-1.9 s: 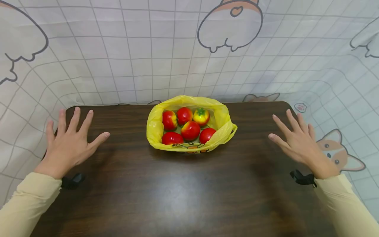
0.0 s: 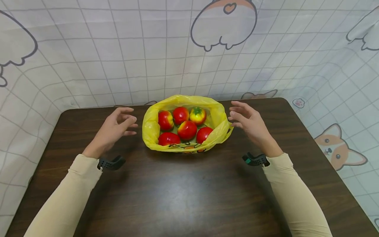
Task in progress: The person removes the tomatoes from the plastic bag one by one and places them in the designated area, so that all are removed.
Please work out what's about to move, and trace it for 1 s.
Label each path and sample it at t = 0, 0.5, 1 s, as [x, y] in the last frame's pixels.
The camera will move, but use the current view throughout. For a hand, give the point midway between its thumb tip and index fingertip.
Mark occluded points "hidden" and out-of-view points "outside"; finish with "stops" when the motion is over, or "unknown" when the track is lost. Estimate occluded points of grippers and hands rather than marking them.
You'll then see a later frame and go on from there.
left hand: [137, 114] [147, 118] [149, 123]
right hand: [229, 109] [222, 116] [219, 119]

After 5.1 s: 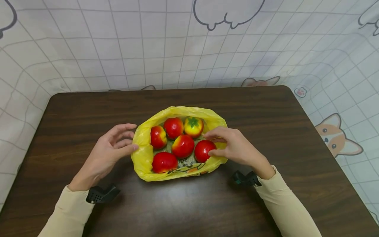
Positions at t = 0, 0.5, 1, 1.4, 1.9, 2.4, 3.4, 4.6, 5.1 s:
red tomato: [205, 151] [205, 153] [205, 153] [205, 149] [206, 146] [211, 139] [229, 123] [238, 116] [238, 116]
right hand: [206, 145] [205, 149] [204, 150] [205, 147] [208, 144] [215, 137] [233, 123] [243, 115] [241, 116]

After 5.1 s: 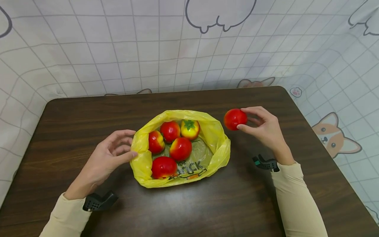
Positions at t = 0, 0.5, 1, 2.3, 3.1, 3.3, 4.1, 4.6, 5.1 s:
red tomato: [235, 119] [233, 122] [232, 124] [230, 127] stops
right hand: [238, 118] [235, 120] [233, 122] [231, 125] [238, 119] [238, 117] [222, 125] [202, 133] [189, 140]

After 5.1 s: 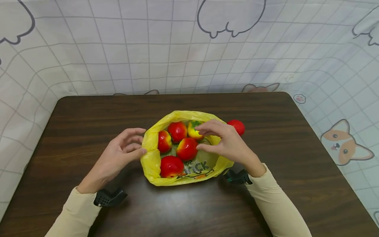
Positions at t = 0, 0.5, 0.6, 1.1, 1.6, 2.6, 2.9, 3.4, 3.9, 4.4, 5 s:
red and yellow tomato: [188, 149] [187, 147] [187, 147] [187, 147] [187, 148] [191, 152] [191, 151] [193, 148] [199, 139] [210, 133] [228, 128]
right hand: [197, 140] [188, 144] [187, 144] [186, 145] [187, 145] [191, 151] [193, 149] [196, 145] [201, 138] [214, 132] [233, 128]

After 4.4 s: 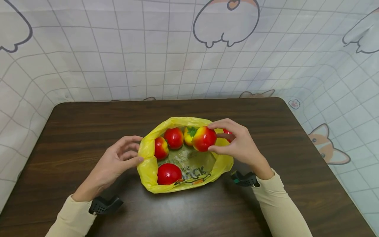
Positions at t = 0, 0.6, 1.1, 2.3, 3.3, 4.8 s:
red and yellow tomato: [204, 139] [222, 134] [237, 130] [252, 124] [253, 128] [250, 134]
right hand: [207, 138] [227, 134] [241, 131] [256, 125] [254, 126] [249, 133]

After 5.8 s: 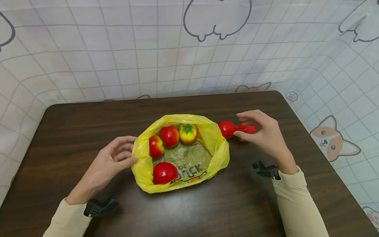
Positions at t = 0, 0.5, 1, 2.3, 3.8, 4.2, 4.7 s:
red tomato: [165, 173] [165, 173] [165, 173] [166, 173] [168, 173] [170, 171] [172, 166]
right hand: [235, 126] [208, 135] [183, 150] [167, 167] [169, 170] [171, 167] [174, 163]

